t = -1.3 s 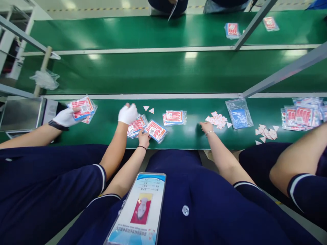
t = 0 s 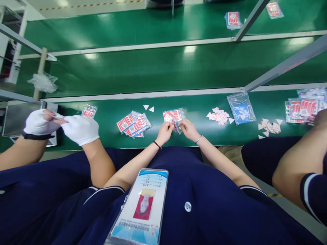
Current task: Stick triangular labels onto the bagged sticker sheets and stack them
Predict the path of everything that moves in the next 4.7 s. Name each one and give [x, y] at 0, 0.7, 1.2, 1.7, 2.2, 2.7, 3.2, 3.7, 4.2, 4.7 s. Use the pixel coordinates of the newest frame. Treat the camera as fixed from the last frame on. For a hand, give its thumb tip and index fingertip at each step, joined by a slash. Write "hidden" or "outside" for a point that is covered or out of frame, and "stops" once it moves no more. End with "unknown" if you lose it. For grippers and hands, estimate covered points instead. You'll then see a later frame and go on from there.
bagged red and blue sticker sheet: [176, 125] [177, 118] [177, 117] [176, 119] [172, 121] [134, 125] [127, 115] stops
bagged red and blue sticker sheet: [173, 115] [173, 115] [173, 115] [173, 115] [173, 115] [173, 115] [172, 115] [175, 123] [174, 133] [177, 131]
left hand: [173, 126]/[171, 129] [165, 124]/[165, 117] [170, 121]/[166, 119] [173, 125]/[167, 122] [168, 126]/[163, 124] [135, 125]/[135, 127] unknown
right hand: [179, 126]/[178, 126] [181, 125]/[182, 121] [179, 129]/[178, 121] [174, 130]/[175, 116] [176, 129]/[178, 121] [198, 118]/[203, 112] [180, 117]/[181, 116] [175, 130]/[176, 130] [171, 132]/[177, 132] [180, 125]/[184, 127]

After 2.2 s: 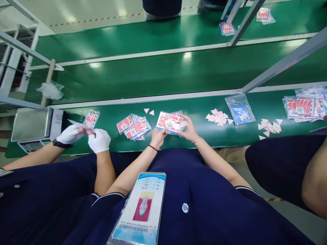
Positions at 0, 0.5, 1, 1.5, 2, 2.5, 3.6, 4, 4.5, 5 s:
bagged red and blue sticker sheet: [171, 123] [135, 128] [129, 119] stops
bagged red and blue sticker sheet: [173, 118] [173, 118] [172, 117] [174, 125] [173, 135] [176, 132] [177, 123] [171, 118] [175, 120] [175, 125]
left hand: [168, 128]/[164, 126] [136, 129]/[136, 130] unknown
right hand: [176, 131]/[178, 123] [198, 120]/[203, 114] [181, 119]/[181, 119] [175, 132]/[176, 132] [171, 134]/[177, 134] [180, 127]/[183, 129] [181, 123]/[182, 120] [175, 126]/[174, 124] [205, 118]/[197, 116] [173, 131]/[175, 126]

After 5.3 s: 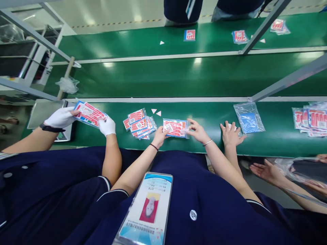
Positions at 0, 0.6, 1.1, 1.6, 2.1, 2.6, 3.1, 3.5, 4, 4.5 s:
bagged red and blue sticker sheet: [176, 129] [137, 118] [137, 115] stops
white triangular label: hidden [194, 131] [194, 134] [202, 153] [206, 171] [201, 158] hidden hidden hidden hidden
left hand: [170, 128]/[165, 128] [147, 123]/[142, 117] [171, 122]/[165, 115] [189, 152]/[191, 141] [188, 150]/[193, 151] [193, 153]/[195, 153] [174, 136]/[176, 138] [170, 131]/[170, 134] [175, 142]/[174, 143] [178, 150]/[179, 152]
right hand: [185, 130]/[188, 130] [196, 130]/[196, 130] [196, 134]/[195, 134] [202, 148]/[205, 152] [206, 165]/[209, 170] [202, 152]/[203, 155] [185, 131]/[186, 131] [183, 130]/[182, 127] [182, 145]/[180, 135] [192, 150]/[189, 150]

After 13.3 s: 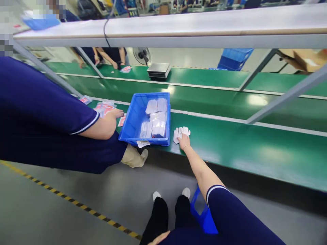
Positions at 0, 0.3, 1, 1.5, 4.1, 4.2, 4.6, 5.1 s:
white work gloves: [181, 134] [185, 135] [185, 201] outside outside [313, 228] [276, 207] [305, 208]
right hand: [179, 141]/[176, 140] [184, 139]/[182, 138] [174, 210]/[180, 203] outside outside/[325, 225] outside/[313, 219] [291, 218]/[273, 206] [310, 218]/[293, 203]

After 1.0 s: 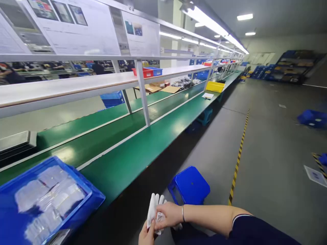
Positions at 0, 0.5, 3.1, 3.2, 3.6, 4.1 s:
white work gloves: [155, 211] [191, 241] [191, 140] [188, 141] [180, 148] [183, 138]
left hand: [155, 219]/[156, 218] [195, 240]/[183, 232] [192, 139]/[190, 140] [188, 141]/[181, 141] [183, 143]/[184, 146] [184, 135]/[185, 139]
right hand: [155, 232]/[156, 220] outside [191, 134]/[188, 137] [189, 136]/[187, 139] [183, 146]/[180, 148] [186, 139]/[182, 140]

